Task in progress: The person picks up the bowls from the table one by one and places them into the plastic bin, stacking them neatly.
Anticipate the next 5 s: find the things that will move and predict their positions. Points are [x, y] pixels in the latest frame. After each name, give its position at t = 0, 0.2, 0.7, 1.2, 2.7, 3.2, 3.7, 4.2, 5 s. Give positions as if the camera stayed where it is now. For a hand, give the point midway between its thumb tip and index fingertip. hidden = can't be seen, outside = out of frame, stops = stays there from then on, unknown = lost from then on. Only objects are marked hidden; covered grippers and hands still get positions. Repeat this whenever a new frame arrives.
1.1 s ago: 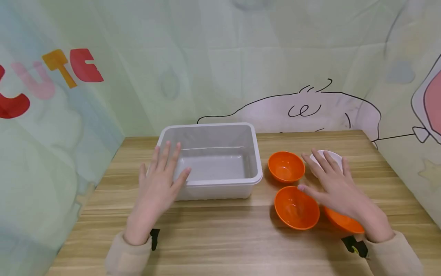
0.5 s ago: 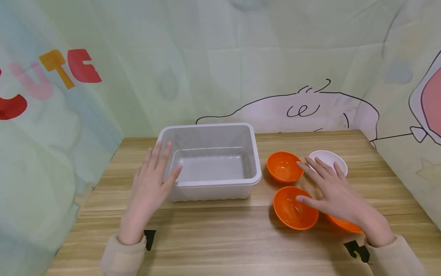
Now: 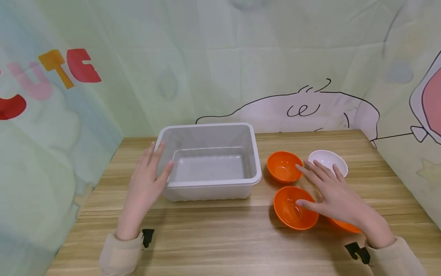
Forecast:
left hand: [162, 152] [161, 151] [155, 150] [150, 151] [146, 152] stops
right hand: [287, 182] [286, 185] [283, 192] [280, 196] [276, 206] stops

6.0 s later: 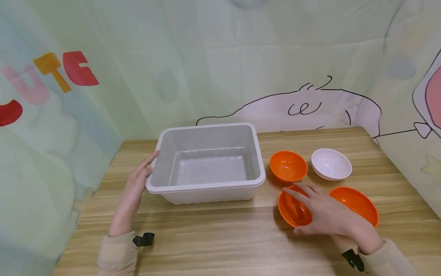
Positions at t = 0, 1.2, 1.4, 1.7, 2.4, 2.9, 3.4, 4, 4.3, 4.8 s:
orange plastic bowl: [300, 207] [300, 207] [300, 207] [301, 207] [304, 206] [304, 205] [304, 204] [301, 200] [300, 197] [295, 193]
right hand: [278, 208] [278, 208] [278, 208] [279, 207] [281, 205] [281, 204] [282, 204] [279, 200] [278, 198] [273, 195]

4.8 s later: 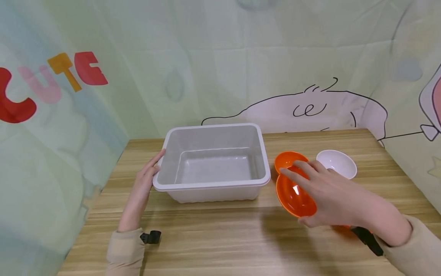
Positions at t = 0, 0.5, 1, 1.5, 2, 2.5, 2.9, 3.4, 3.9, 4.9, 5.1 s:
orange plastic bowl: [301, 192] [295, 185] [291, 179] [287, 171] [282, 163] [276, 158] [272, 155] [268, 151] [262, 148] [248, 144] [245, 144]
right hand: [279, 194] [274, 187] [272, 181] [268, 172] [264, 164] [259, 159] [255, 155] [251, 151] [246, 147] [231, 144] [229, 145]

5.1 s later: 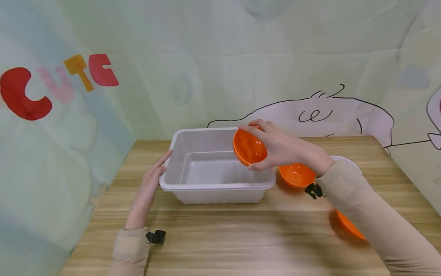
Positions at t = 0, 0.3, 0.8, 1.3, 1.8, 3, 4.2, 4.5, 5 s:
orange plastic bowl: [252, 146] [249, 146] [243, 145] [233, 142] [226, 144] [211, 155] [212, 161] [212, 162] [210, 165]
right hand: [235, 147] [233, 146] [228, 145] [218, 144] [210, 145] [194, 156] [196, 162] [195, 163] [194, 165]

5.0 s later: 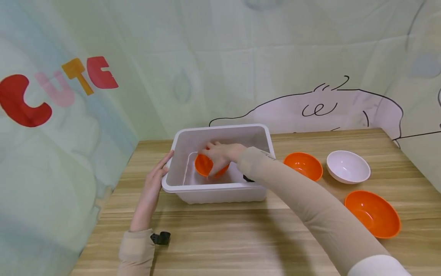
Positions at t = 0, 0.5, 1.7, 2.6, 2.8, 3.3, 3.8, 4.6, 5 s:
right hand: [196, 165] [197, 168] [195, 171] [195, 167] [196, 166] [200, 160] [203, 158] [207, 156] [210, 152]

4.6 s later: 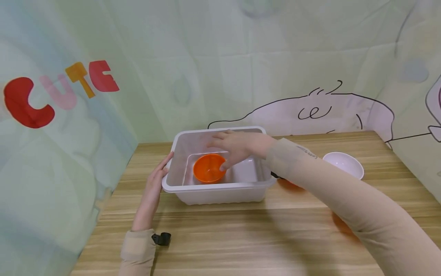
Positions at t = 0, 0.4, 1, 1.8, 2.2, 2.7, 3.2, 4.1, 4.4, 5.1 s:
right hand: [206, 157] [209, 153] [217, 148] [230, 146] [236, 148] [243, 146] [250, 148] [261, 149] [266, 151] [272, 156]

